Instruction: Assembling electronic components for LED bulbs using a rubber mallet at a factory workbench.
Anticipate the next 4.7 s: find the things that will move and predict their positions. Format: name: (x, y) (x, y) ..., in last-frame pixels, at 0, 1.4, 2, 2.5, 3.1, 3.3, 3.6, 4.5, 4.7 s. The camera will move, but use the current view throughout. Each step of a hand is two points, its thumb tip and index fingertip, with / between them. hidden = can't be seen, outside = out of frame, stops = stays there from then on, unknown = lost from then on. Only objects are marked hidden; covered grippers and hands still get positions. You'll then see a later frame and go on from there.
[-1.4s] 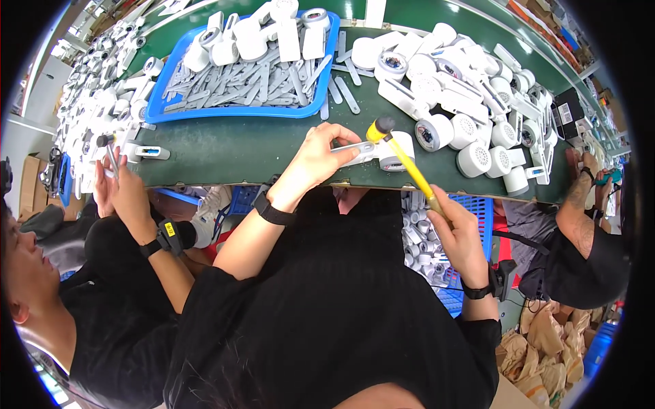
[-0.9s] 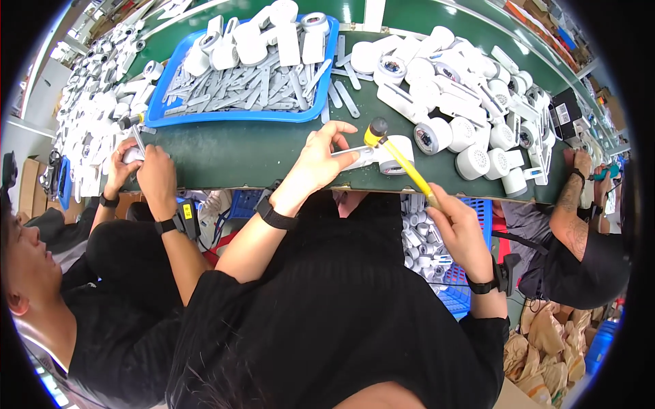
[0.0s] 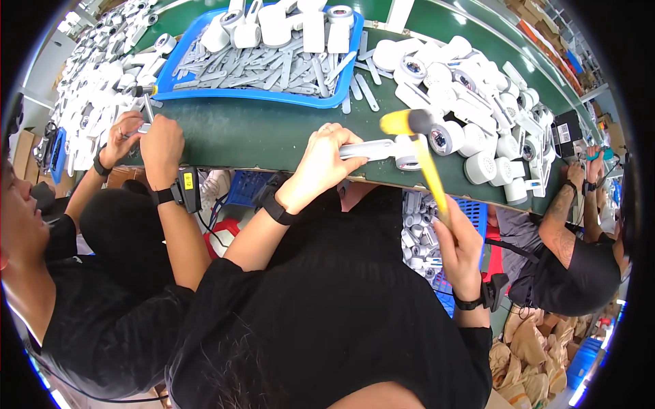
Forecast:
yellow-handled rubber mallet: (426, 164) (396, 158) (373, 172) (398, 173) (411, 166) (430, 165) (433, 157) (487, 176) (485, 175)
white plastic housing with handle: (389, 151) (383, 151) (386, 150) (386, 150) (388, 148) (390, 147) (399, 139) outside outside
left hand: (362, 161)/(359, 146) (348, 164)/(341, 146) (346, 165)/(341, 145) (347, 163)/(342, 147) (345, 163)/(340, 147) (346, 161)/(341, 144) (370, 152)/(377, 127) (467, 109)/(453, 81) (459, 132)/(456, 110)
right hand: (437, 224)/(443, 196) (410, 216)/(412, 188) (404, 221)/(405, 193) (421, 221)/(426, 196) (422, 223)/(427, 198) (436, 221)/(445, 197) (438, 212)/(444, 187) (470, 214)/(478, 197) (467, 215)/(475, 198)

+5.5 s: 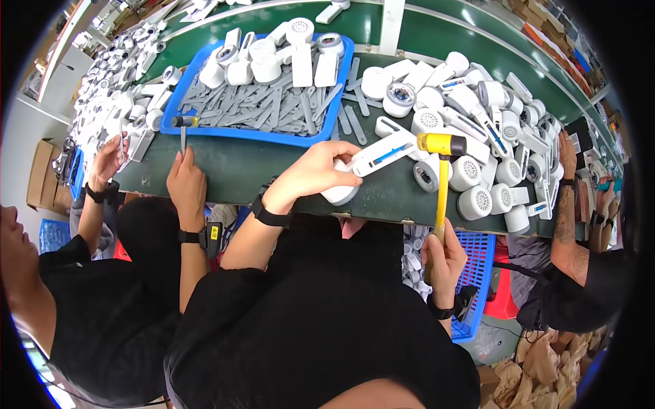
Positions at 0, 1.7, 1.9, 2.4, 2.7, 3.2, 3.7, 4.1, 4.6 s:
yellow-handled rubber mallet: (442, 189) (419, 151) (414, 146) (418, 149) (413, 148) (410, 150) (426, 206) (421, 215) (419, 213)
white plastic housing with handle: (366, 165) (345, 170) (345, 170) (345, 170) (345, 170) (345, 170) (345, 170) (350, 170) (352, 168)
grey plastic cover strip: hidden hidden hidden hidden (188, 123) (234, 95) (313, 121) (335, 153) (331, 165)
left hand: (358, 182)/(363, 160) (307, 129)/(307, 118) (270, 108)/(257, 98) (231, 93)/(228, 95) (212, 104)/(212, 108) (258, 84)/(257, 83) (308, 133)/(312, 119) (329, 161)/(335, 144) (330, 169)/(341, 155)
right hand: (431, 238)/(438, 214) (413, 198)/(417, 175) (412, 192)/(413, 171) (415, 189)/(414, 171) (409, 193)/(409, 173) (409, 199)/(411, 176) (410, 254)/(416, 229) (407, 264)/(414, 240) (405, 263)/(412, 238)

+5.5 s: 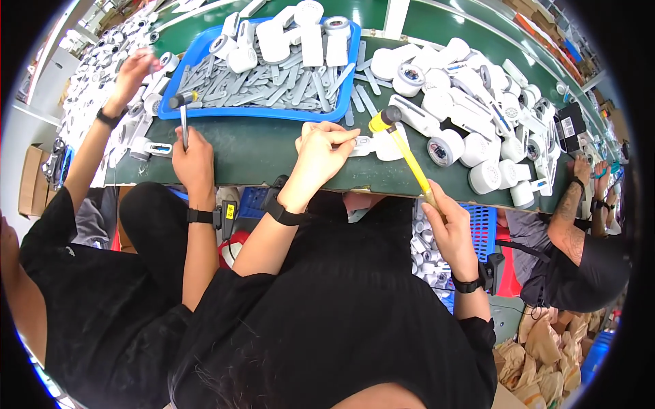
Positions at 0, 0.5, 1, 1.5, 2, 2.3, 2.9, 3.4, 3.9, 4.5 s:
yellow-handled rubber mallet: (408, 157) (410, 159) (393, 168) (395, 166) (379, 174) (371, 172) (357, 176) (386, 176) (427, 180) (425, 173)
white plastic housing with handle: (372, 144) (371, 144) (370, 146) (372, 145) (367, 146) (369, 146) (373, 145) (371, 146) (375, 162) (380, 149)
grey plastic cover strip: (353, 143) (352, 143) (342, 150) (348, 149) (335, 154) (340, 154) (347, 150) (341, 153) (358, 160) hidden
left hand: (350, 145)/(357, 132) (349, 142)/(353, 130) (345, 160)/(339, 144) (349, 160)/(341, 144) (336, 166)/(328, 149) (337, 166)/(328, 151) (335, 168)/(329, 149) (336, 168)/(331, 148) (345, 164)/(347, 155) (353, 120)/(353, 110)
right hand: (424, 209)/(426, 185) (428, 203)/(429, 179) (418, 215)/(418, 190) (414, 218)/(413, 192) (407, 219)/(408, 193) (399, 220)/(398, 195) (391, 215)/(389, 190) (413, 220)/(415, 194) (430, 230)/(433, 207) (429, 220)/(432, 198)

